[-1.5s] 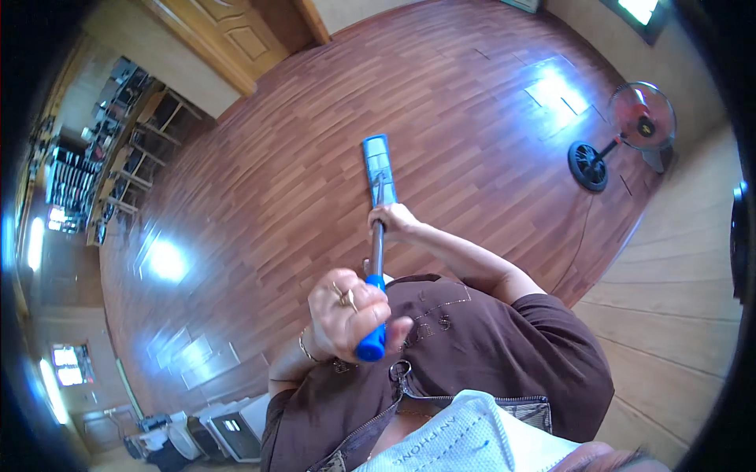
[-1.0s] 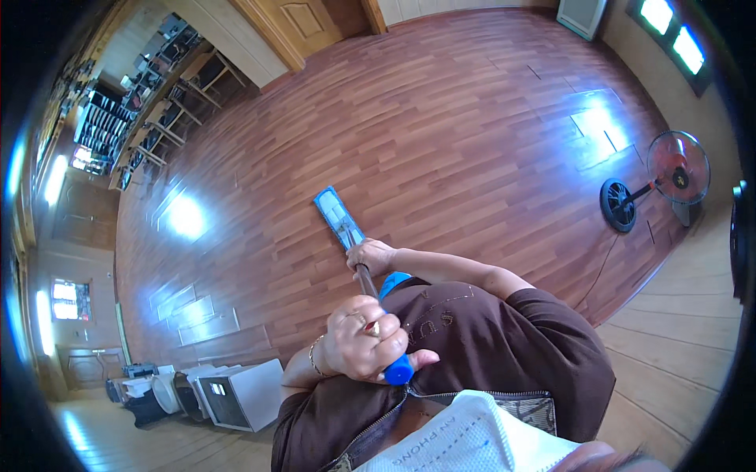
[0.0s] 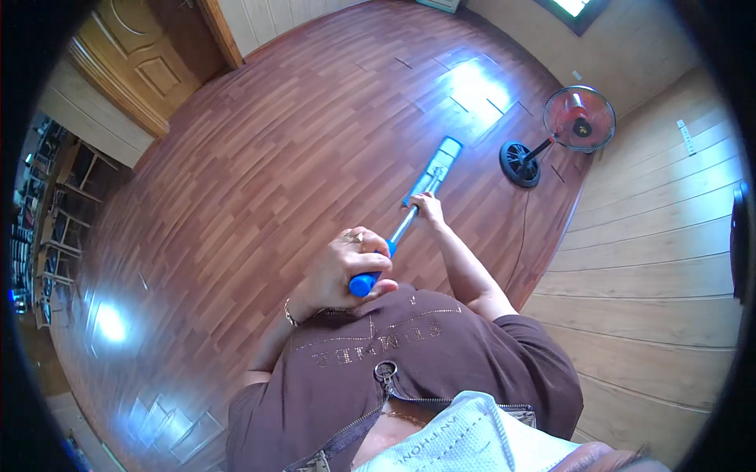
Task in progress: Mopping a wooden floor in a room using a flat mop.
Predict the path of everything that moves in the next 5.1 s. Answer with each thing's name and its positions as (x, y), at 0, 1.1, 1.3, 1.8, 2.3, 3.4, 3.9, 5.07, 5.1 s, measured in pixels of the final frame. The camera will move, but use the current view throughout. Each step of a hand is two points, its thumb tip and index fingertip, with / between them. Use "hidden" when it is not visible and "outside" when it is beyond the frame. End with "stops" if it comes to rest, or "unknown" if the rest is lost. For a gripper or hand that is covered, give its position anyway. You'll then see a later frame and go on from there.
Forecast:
flat mop with blue head and metal handle: (411, 216) (411, 206) (401, 179) (332, 188) (304, 314) (295, 263) (324, 178) (350, 162) (348, 160)
left hand: (391, 290)/(383, 272) (366, 213)/(360, 209) (370, 200)/(362, 194) (353, 247)/(341, 242) (409, 352)/(386, 357) (374, 338)/(351, 339) (338, 232)/(326, 227) (272, 149)/(272, 147) (268, 146)/(268, 145)
right hand: (405, 211)/(411, 209) (418, 218)/(420, 215) (406, 192)/(405, 189) (324, 204)/(332, 196) (308, 318)/(300, 319) (297, 271)/(294, 271) (328, 194)/(323, 188) (362, 189)/(367, 182) (362, 188)/(366, 181)

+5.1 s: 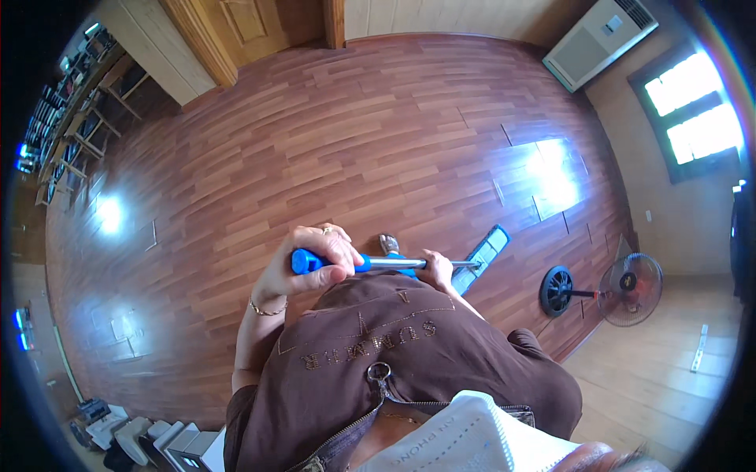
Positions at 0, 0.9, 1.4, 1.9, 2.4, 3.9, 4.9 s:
flat mop with blue head and metal handle: (416, 264) (372, 192) (307, 273) (285, 260) (349, 220) (310, 348) (385, 229)
left hand: (348, 285)/(348, 276) (374, 275)/(364, 269) (406, 371)/(374, 380) (366, 247)/(351, 238) (355, 212)/(346, 210) (311, 334)/(310, 334) (431, 231)/(429, 221)
right hand: (411, 266)/(418, 259) (369, 195)/(376, 190) (306, 275)/(307, 262) (395, 206)/(334, 167) (511, 186)/(485, 173) (364, 297)/(361, 294) (571, 343)/(568, 316)

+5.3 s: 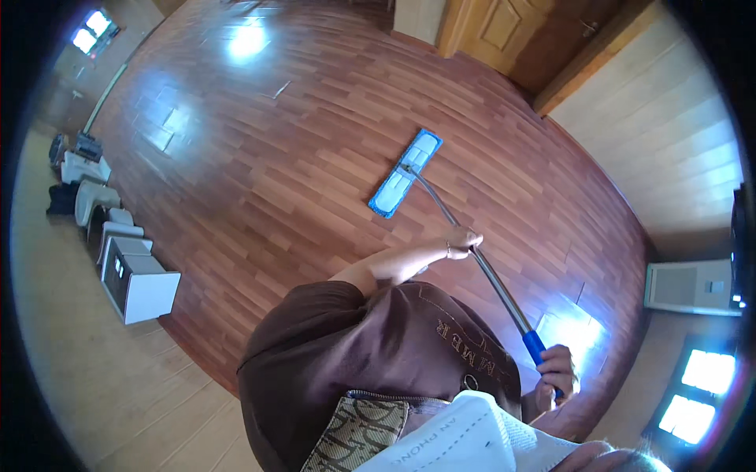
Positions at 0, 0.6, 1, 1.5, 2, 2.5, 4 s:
flat mop with blue head and metal handle: (457, 227) (360, 201) (333, 230) (383, 199) (492, 216) (509, 221) (332, 174)
left hand: (471, 250)/(474, 246) (357, 198)/(356, 197) (313, 230)/(313, 231) (370, 207)/(368, 206) (475, 231)/(475, 222) (500, 279)/(502, 275) (334, 186)/(327, 189)
right hand: (541, 392)/(545, 378) (448, 270)/(454, 261) (425, 251)/(426, 247) (491, 246)/(495, 245) (544, 329)/(547, 317) (554, 385)/(557, 373) (415, 174)/(425, 176)

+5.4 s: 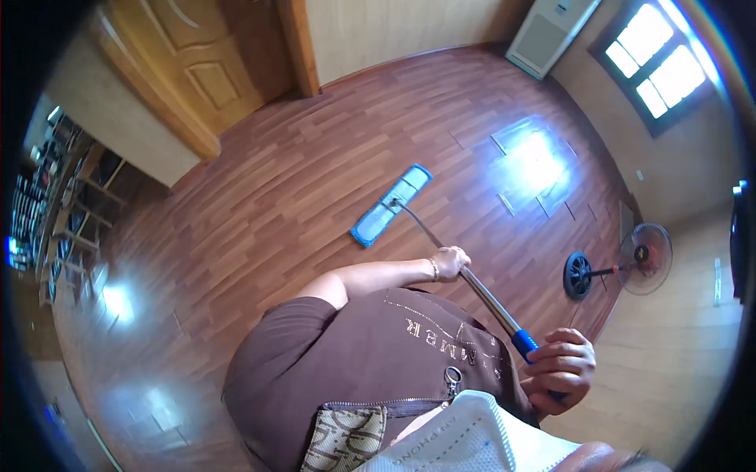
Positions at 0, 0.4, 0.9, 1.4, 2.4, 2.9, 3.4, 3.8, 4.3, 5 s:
flat mop with blue head and metal handle: (465, 274) (482, 280) (400, 215) (302, 213) (321, 236) (424, 216) (491, 240) (488, 211) (443, 163) (353, 166)
left hand: (461, 271)/(461, 268) (472, 276)/(474, 274) (404, 212)/(401, 216) (292, 209)/(293, 210) (311, 235)/(307, 239) (410, 222)/(410, 216) (478, 285)/(480, 283) (486, 260)/(488, 260) (439, 174)/(441, 176) (351, 181)/(343, 180)
right hand: (527, 394)/(537, 379) (518, 393)/(527, 381) (440, 281)/(451, 262) (323, 255)/(324, 247) (383, 231)/(388, 226) (486, 274)/(490, 273) (504, 377)/(512, 370) (523, 324)/(527, 326) (469, 211)/(474, 204) (422, 190)/(422, 186)

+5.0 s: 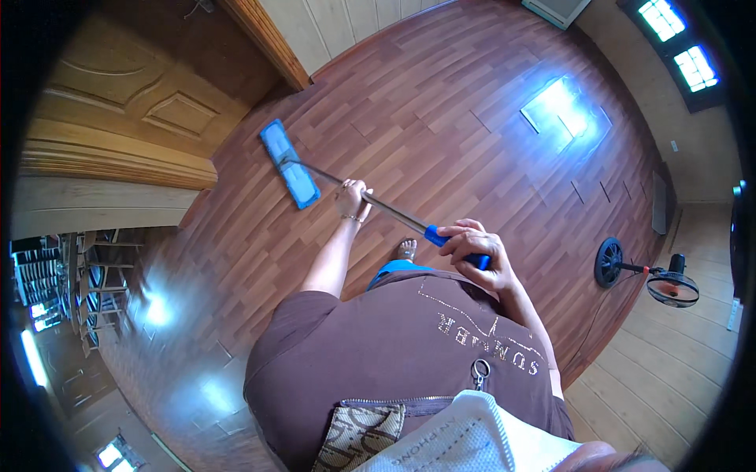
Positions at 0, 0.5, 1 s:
flat mop with blue head and metal handle: (372, 199) (387, 233) (498, 240)
left hand: (371, 192)/(363, 193) (384, 218)/(376, 225) (488, 227)/(478, 221)
right hand: (458, 269)/(457, 264) (497, 291)/(497, 287) (546, 364)/(556, 360)

